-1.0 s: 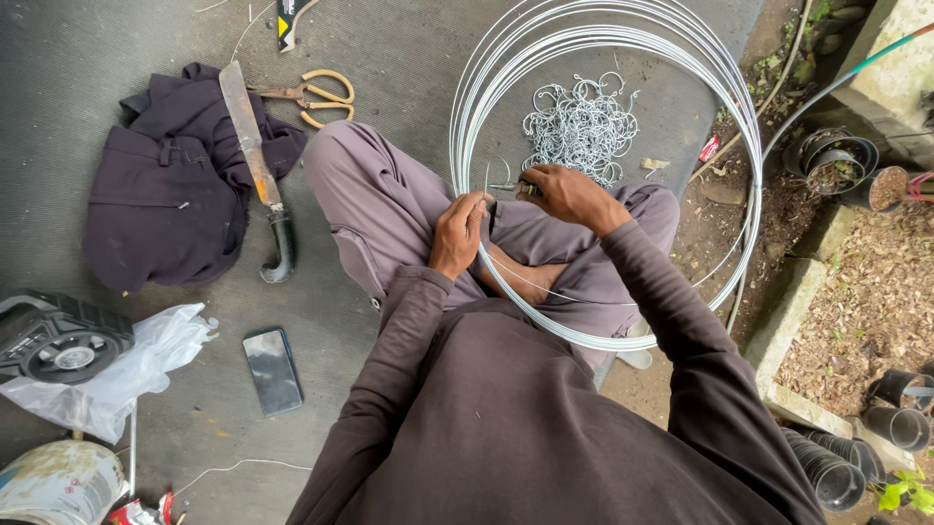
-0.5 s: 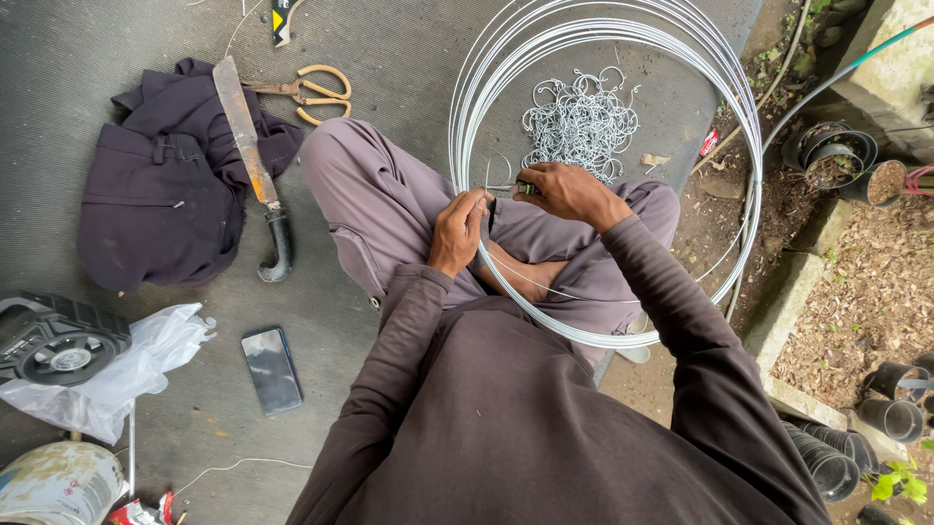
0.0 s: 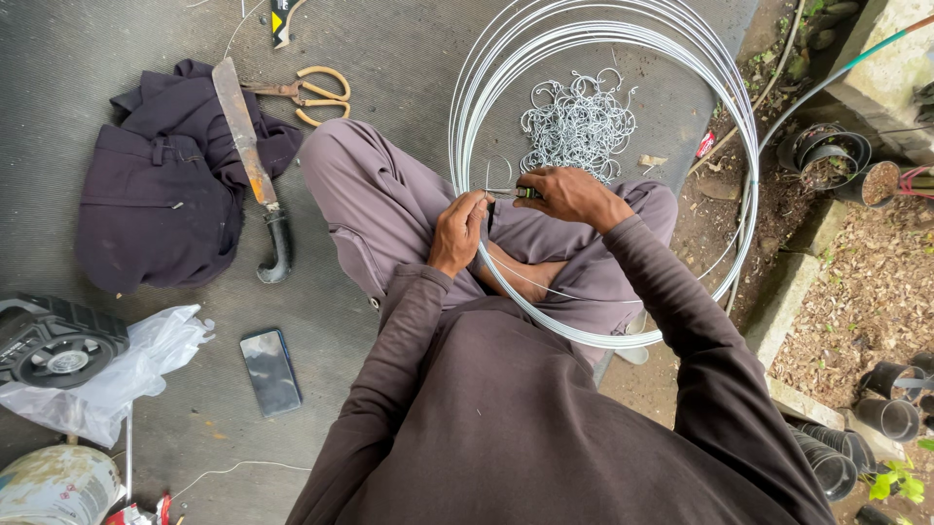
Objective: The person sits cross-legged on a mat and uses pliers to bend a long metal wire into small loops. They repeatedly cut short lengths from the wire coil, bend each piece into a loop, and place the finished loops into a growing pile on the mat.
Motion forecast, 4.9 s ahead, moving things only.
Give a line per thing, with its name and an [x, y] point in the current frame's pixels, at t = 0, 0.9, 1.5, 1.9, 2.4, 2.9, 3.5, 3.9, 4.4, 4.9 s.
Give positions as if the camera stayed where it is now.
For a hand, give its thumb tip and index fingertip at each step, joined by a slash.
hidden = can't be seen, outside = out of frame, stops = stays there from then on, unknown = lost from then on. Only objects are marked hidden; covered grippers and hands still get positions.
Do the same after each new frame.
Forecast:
green-handled pliers: [524, 193] [533, 201] [531, 192] [535, 188] [537, 213] [538, 232] [533, 223] [532, 210] [529, 213] [518, 234]
left hand: [487, 195]/[492, 190] [496, 192]/[494, 154] [493, 189]/[493, 155] [496, 191]/[496, 160] [487, 196]/[497, 176] [480, 202]/[493, 184] [481, 198]/[493, 176] [483, 196]/[495, 178] stops
right hand: [511, 205]/[516, 182] [537, 212]/[530, 177] [530, 202]/[537, 167] [538, 198]/[540, 161] [553, 227]/[550, 210] [545, 259]/[529, 246] [545, 237]/[546, 215] [547, 211]/[543, 191] [544, 225]/[542, 199] [512, 265]/[495, 255]

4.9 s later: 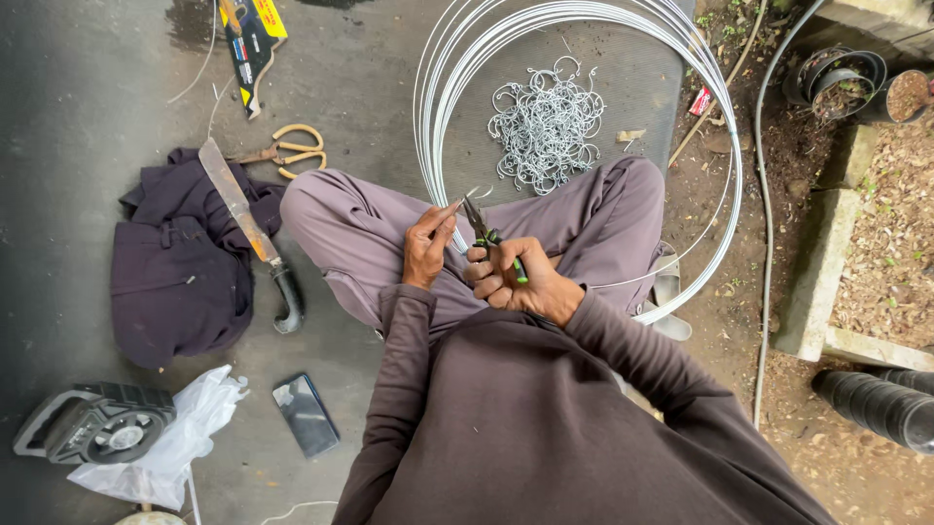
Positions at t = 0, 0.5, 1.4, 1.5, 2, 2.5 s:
coil of silver wire: [578, 155] [589, 165] [596, 161] [596, 161] [592, 165] [602, 173]
green-handled pliers: [489, 241] [559, 251] [580, 245] [580, 245] [580, 245] hidden
right hand: [493, 271]/[476, 265] [570, 254]/[567, 241] [467, 179]/[456, 186] [464, 174]/[456, 183] [452, 184]/[448, 191] [560, 267]/[545, 232]

